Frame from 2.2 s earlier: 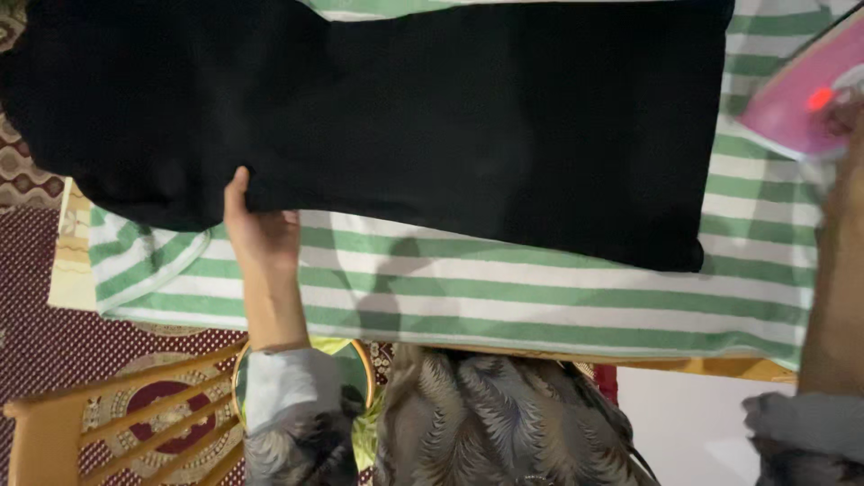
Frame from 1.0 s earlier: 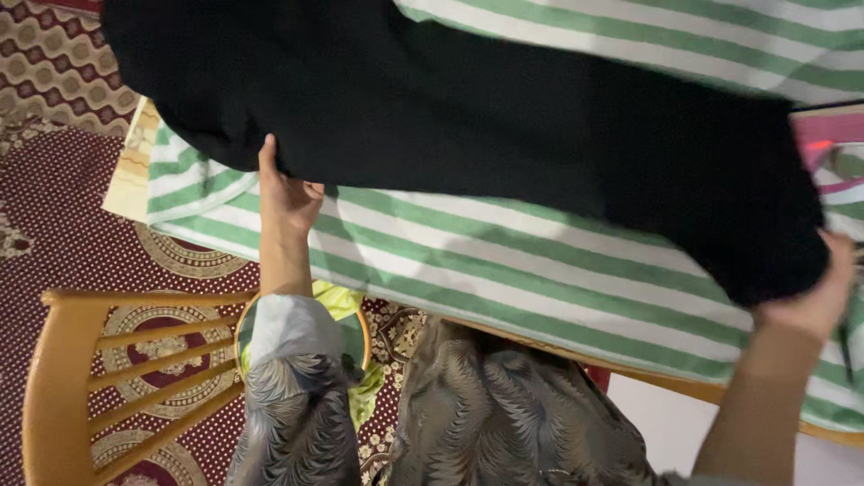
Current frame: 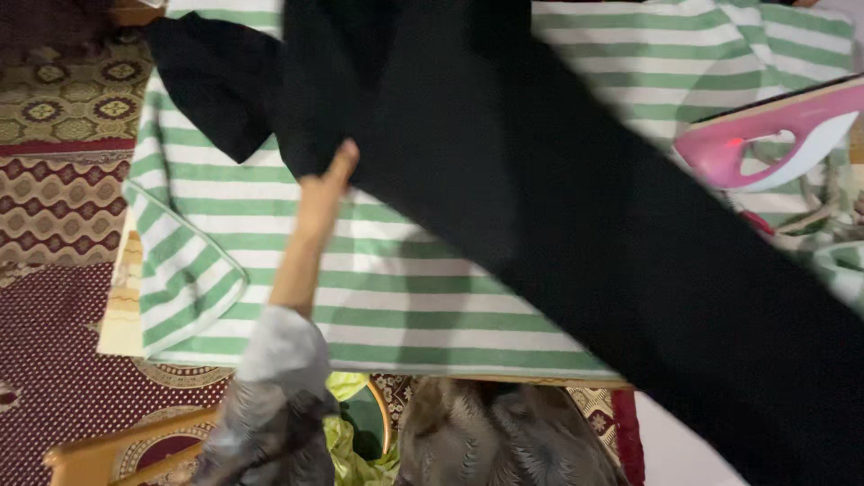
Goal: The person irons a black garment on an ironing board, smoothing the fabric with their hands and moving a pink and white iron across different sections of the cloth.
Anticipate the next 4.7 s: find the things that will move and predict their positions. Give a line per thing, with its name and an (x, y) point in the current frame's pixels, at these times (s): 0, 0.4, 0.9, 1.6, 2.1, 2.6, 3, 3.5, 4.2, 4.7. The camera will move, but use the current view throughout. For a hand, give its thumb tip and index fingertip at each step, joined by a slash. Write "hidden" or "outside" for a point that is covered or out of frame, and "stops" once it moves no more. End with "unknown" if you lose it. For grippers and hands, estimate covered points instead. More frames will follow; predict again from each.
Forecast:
black trousers: (486, 175) (502, 200) (513, 214) (491, 213) (518, 253) (518, 253) (518, 253) (518, 253) (518, 253) (478, 224)
pink and white iron: (767, 139) (767, 139) (767, 139) (767, 139) (767, 139) (624, 228) (574, 251) (563, 165) (566, 367) (499, 313)
left hand: (348, 150)/(343, 143) (403, 244)/(383, 228) (520, 350)/(514, 343) (453, 397)/(446, 377) (506, 383)/(507, 374) (618, 399)/(618, 358) (618, 398)/(622, 356) (618, 393)/(615, 355) (392, 288)/(388, 276) (367, 216)/(348, 231)
right hand: (779, 396)/(774, 399) (798, 421)/(800, 428) (661, 261)/(669, 244) (669, 392)/(671, 381) (778, 223)/(809, 206) (648, 234)/(661, 206) (577, 238)/(596, 216) (566, 151)/(585, 131) (577, 359)/(573, 335) (507, 303)/(512, 277)

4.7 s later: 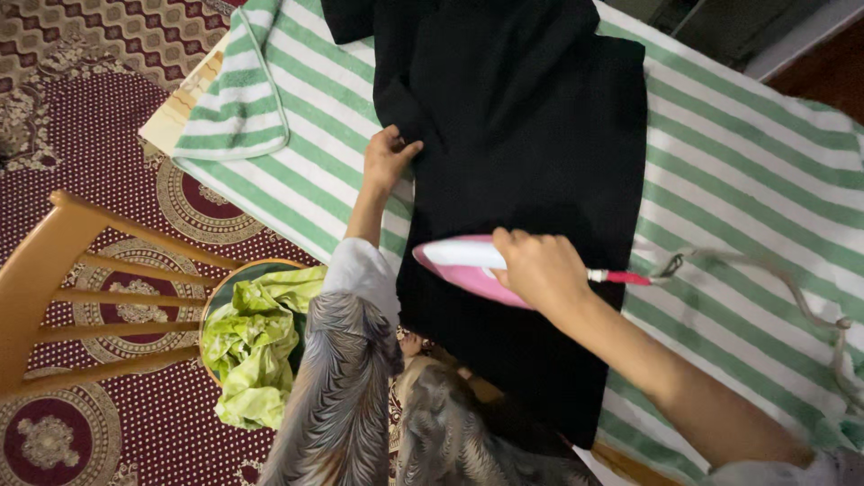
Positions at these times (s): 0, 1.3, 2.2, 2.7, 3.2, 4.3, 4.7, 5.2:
black trousers: (506, 175) (496, 182) (496, 182) (496, 182) (508, 163) (505, 185) (505, 185) (499, 203)
pink and white iron: (479, 267) (446, 244) (542, 205) (567, 137) (512, 210) (599, 119) (533, 291) (586, 247)
left hand: (420, 146)/(397, 149) (334, 182)/(342, 164) (428, 230)/(431, 194) (425, 223)/(428, 187) (415, 216)/(418, 198) (414, 223)/(418, 195) (414, 220)/(417, 190) (391, 294)/(373, 280)
right hand: (491, 269)/(509, 248) (452, 228)/(466, 217) (554, 194)/(577, 182) (576, 124)/(593, 113) (518, 198)/(534, 187) (609, 105)/(627, 97) (549, 279)/(562, 262) (601, 235)/(622, 225)

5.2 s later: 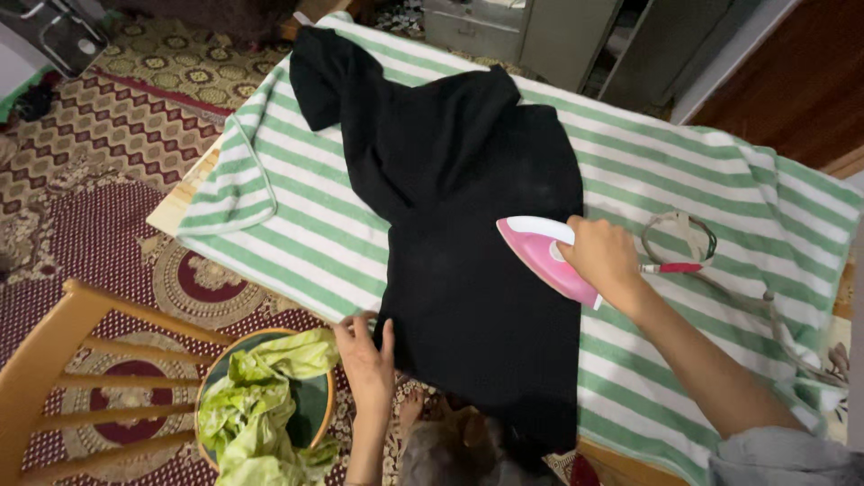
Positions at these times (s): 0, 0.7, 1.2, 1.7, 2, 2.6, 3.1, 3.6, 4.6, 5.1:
black trousers: (466, 229) (474, 235) (479, 205) (468, 205) (472, 209) (460, 200) (470, 216) stops
pink and white iron: (547, 257) (482, 353) (431, 261) (486, 288) (552, 220) (567, 168) (558, 102) (519, 174) (475, 155) (494, 105)
left hand: (386, 324)/(369, 314) (387, 358)/(378, 350) (395, 375)/(396, 361) (375, 204)/(368, 202) (437, 116)/(427, 98) (366, 111)/(358, 97) (483, 158)/(477, 126) (474, 164)/(470, 131) (455, 145)/(460, 119) (453, 144)/(458, 113)
right hand: (558, 245)/(573, 235) (497, 339)/(506, 323) (441, 241)/(449, 232) (498, 286)/(507, 270) (563, 227)/(581, 224) (574, 187)/(599, 195) (561, 100)/(585, 109) (521, 181)/(546, 193) (491, 158)/(515, 159) (502, 101)/(525, 107)

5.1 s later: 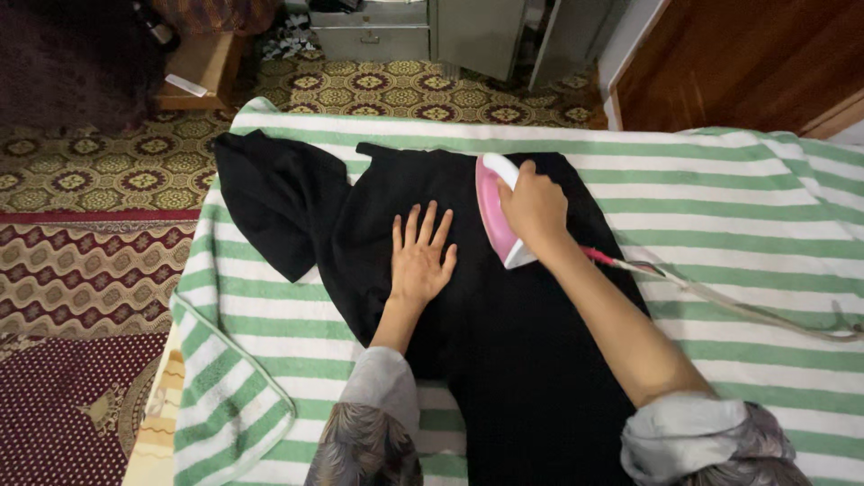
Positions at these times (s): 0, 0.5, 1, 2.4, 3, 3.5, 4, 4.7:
black trousers: (466, 283) (466, 283) (466, 283) (466, 283) (486, 311) (510, 293) (366, 223) (392, 288)
pink and white iron: (504, 209) (499, 286) (516, 384) (816, 242) (801, 265) stops
left hand: (454, 249)/(448, 210) (454, 245)/(449, 209) (454, 243)/(449, 206) (561, 232)/(572, 217) (588, 233)/(607, 220) outside unknown
right hand: (499, 186)/(527, 184) (490, 260)/(519, 257) (507, 359)/(532, 353) (802, 211)/(806, 204) (720, 347)/(729, 324) (742, 427)/(741, 388) (720, 319)/(717, 282) (704, 361)/(687, 335)

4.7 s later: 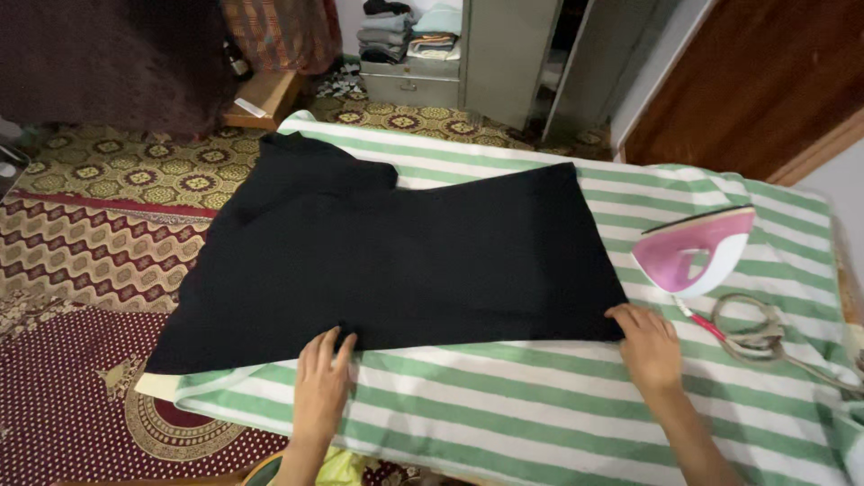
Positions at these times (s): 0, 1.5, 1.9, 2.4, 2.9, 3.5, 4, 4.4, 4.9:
pink and white iron: (693, 252) (568, 230) (570, 183) (569, 204) (569, 297) (581, 213) (550, 257) (547, 180) (566, 301)
left hand: (332, 371)/(342, 337) (533, 353)/(538, 326) (532, 355)/(535, 328) (533, 359)/(538, 328) (430, 377)/(429, 361) (500, 370)/(499, 335) (536, 363)/(543, 330) (536, 359)/(544, 332) (423, 371)/(416, 352)
right hand: (630, 339)/(616, 314) (567, 224)/(583, 211) (573, 177)/(588, 167) (570, 202)/(577, 190) (572, 291)/(582, 277) (587, 201)/(596, 188) (555, 263)/(572, 244) (555, 178)/(570, 166) (576, 293)/(588, 283)

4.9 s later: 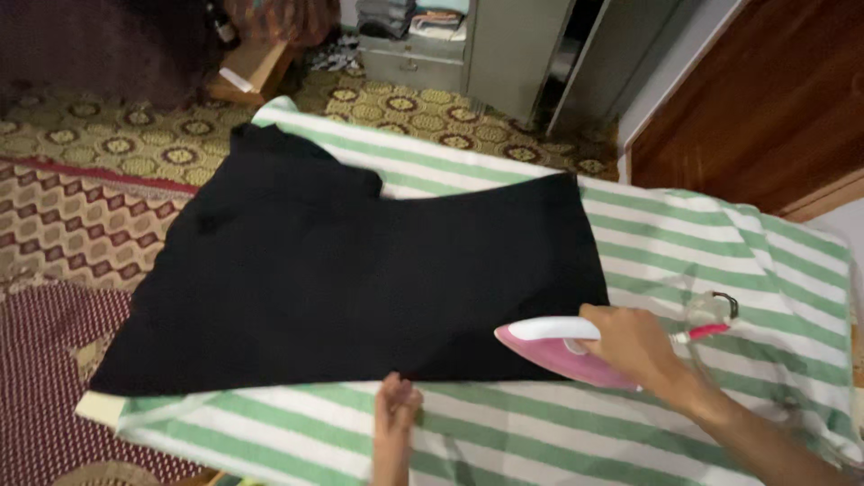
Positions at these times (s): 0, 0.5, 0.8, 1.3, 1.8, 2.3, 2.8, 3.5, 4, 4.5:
pink and white iron: (564, 348) (478, 373) (391, 378) (365, 339) (415, 241) (451, 210) (445, 306) (507, 233) (456, 321) (572, 295)
left hand: (406, 402)/(399, 379) (270, 375)/(271, 383) (237, 394)/(229, 393) (354, 403)/(346, 377) (356, 404)/(352, 373) (355, 398)/(350, 367) (409, 328)/(382, 298) (412, 326)/(386, 296) (398, 305)/(381, 276) (396, 304)/(379, 275)
right hand: (575, 333)/(589, 323) (491, 358)/(504, 340) (407, 360)/(419, 339) (386, 326)/(400, 307) (430, 226)/(444, 213) (457, 201)/(472, 191) (464, 297)/(481, 284) (527, 222)/(544, 214) (467, 302)/(490, 297) (576, 272)/(603, 279)

